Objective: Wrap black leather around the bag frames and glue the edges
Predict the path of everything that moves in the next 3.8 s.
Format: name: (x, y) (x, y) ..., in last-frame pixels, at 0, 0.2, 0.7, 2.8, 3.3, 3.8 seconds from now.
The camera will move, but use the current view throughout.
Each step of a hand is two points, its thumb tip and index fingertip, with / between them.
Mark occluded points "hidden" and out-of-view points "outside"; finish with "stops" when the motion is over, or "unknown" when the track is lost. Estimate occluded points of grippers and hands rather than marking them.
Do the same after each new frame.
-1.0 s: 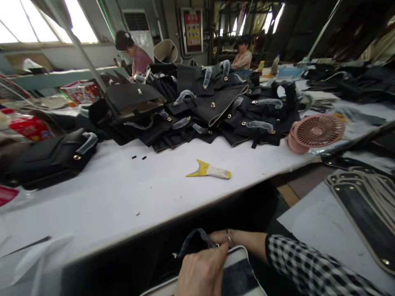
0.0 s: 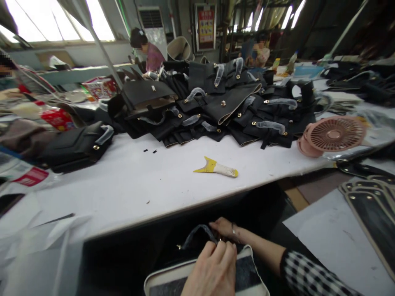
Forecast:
black handbag with cream-edged base: (204, 275) (205, 280) (204, 287) (189, 290) outside outside
left hand: (231, 260)/(235, 250) (233, 271)/(234, 256) (225, 283)/(226, 270) unknown
right hand: (209, 219)/(212, 223) (222, 224)/(228, 234) (234, 258)/(235, 266) (169, 255)/(178, 262) (153, 274)/(152, 270) (156, 280)/(154, 266)

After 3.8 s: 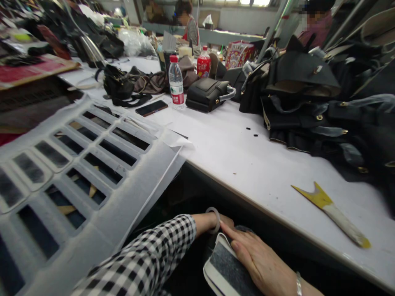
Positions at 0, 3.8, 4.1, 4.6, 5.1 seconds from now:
black handbag with cream-edged base: (238, 271) (255, 288) outside outside (268, 295)
right hand: (230, 241)/(220, 223) outside outside outside outside

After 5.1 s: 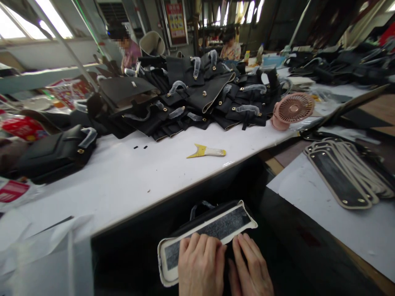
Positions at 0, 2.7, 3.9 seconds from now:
left hand: (217, 244)/(220, 252) (159, 260)/(176, 240) (164, 256)/(173, 239)
right hand: (237, 261)/(237, 242) (185, 277)/(175, 259) (170, 258)/(170, 264)

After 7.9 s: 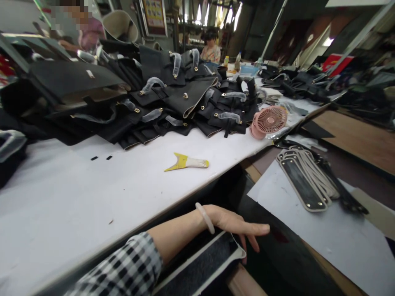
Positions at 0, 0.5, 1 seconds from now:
black handbag with cream-edged base: (197, 267) (203, 254) (197, 246)
left hand: (270, 230)/(257, 254) (269, 257)/(243, 256) (254, 258)/(244, 248)

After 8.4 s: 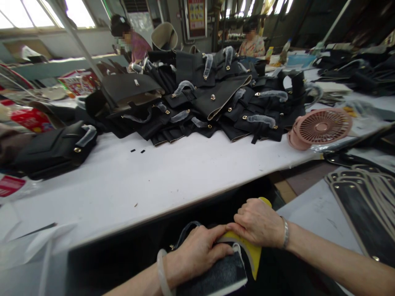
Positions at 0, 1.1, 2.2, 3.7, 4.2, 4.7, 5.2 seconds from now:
black handbag with cream-edged base: (207, 275) (198, 285) (193, 283) (188, 267) (191, 270) (175, 274) (149, 295)
yellow forked scraper tool: (253, 232) (258, 256) (253, 246) (184, 260) (156, 258) (144, 261) (144, 262)
left hand: (232, 250)/(236, 235) (237, 254)/(231, 250) (229, 246)/(236, 244) (173, 246)/(173, 256) (176, 238)/(181, 247) (137, 263)/(150, 257) outside/(128, 281)
right hand: (228, 224)/(243, 228) (232, 232)/(247, 247) (235, 236)/(234, 229) (171, 249)/(184, 248) (139, 255)/(155, 254) (124, 267)/(142, 259) (121, 273)/(140, 260)

